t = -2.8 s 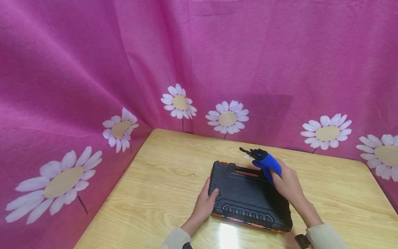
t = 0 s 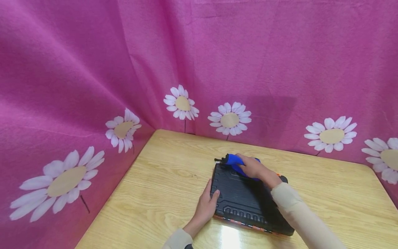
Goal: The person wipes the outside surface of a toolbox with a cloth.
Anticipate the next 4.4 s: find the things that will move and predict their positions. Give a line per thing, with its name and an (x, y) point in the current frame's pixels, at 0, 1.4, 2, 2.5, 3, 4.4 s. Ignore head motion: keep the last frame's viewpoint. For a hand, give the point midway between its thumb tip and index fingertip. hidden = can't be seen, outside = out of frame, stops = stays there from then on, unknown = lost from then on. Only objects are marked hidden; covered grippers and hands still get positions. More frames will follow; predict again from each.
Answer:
blue and gray cloth with black trim: (237, 164) (250, 167) (261, 168) (275, 170) (277, 171) (286, 179)
right hand: (236, 160) (251, 161) (261, 162) (275, 165) (280, 167) (291, 177)

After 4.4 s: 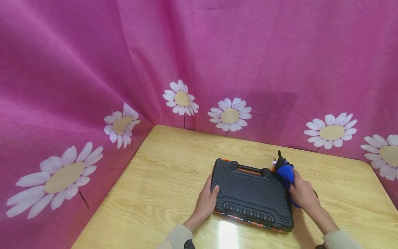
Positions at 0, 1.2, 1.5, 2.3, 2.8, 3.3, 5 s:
blue and gray cloth with black trim: (285, 176) (289, 188) (289, 191) (292, 200) (294, 203) hidden (235, 206)
right hand: (291, 174) (293, 187) (294, 191) (295, 199) (297, 202) unknown

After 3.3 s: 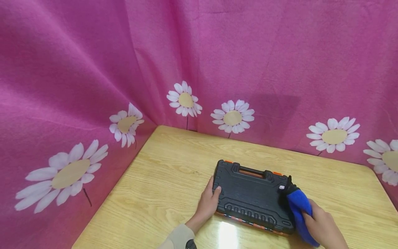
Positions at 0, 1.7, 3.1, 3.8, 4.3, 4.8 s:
blue and gray cloth with black trim: hidden (237, 207) (239, 212) (249, 214) (263, 218) (271, 220)

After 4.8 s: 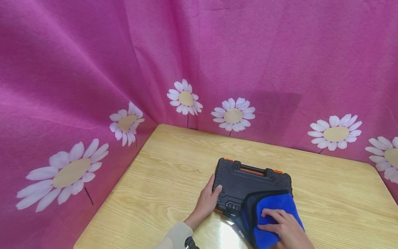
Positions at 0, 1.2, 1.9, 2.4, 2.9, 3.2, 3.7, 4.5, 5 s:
blue and gray cloth with black trim: (272, 218) (294, 223) (301, 225) (304, 226) (300, 219) (308, 214) (308, 203) (299, 193) (288, 195)
right hand: (258, 234) (279, 241) (287, 243) (291, 238) (306, 219) (312, 207) (310, 192) (302, 179) (292, 181)

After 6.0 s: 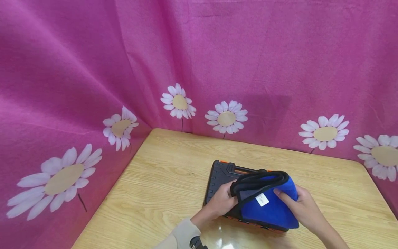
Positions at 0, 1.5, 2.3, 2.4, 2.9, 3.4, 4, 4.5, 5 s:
blue and gray cloth with black trim: (266, 199) (238, 183) (211, 165) (208, 164) (200, 160) (195, 158) (203, 160) (214, 162) (215, 164)
left hand: (249, 187) (228, 174) (205, 158) (203, 157) (194, 153) (190, 152) (202, 157) (212, 162) (213, 166)

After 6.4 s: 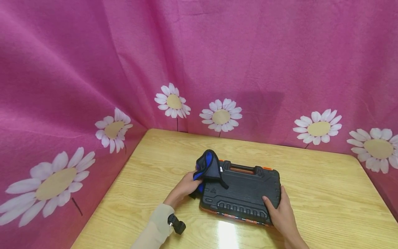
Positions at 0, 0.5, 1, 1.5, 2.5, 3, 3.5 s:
blue and gray cloth with black trim: (208, 172) (207, 177) (206, 180) (203, 184) (196, 195) (196, 190) (195, 176)
left hand: (207, 175) (205, 180) (204, 183) (202, 185) (193, 197) (193, 188) (194, 173)

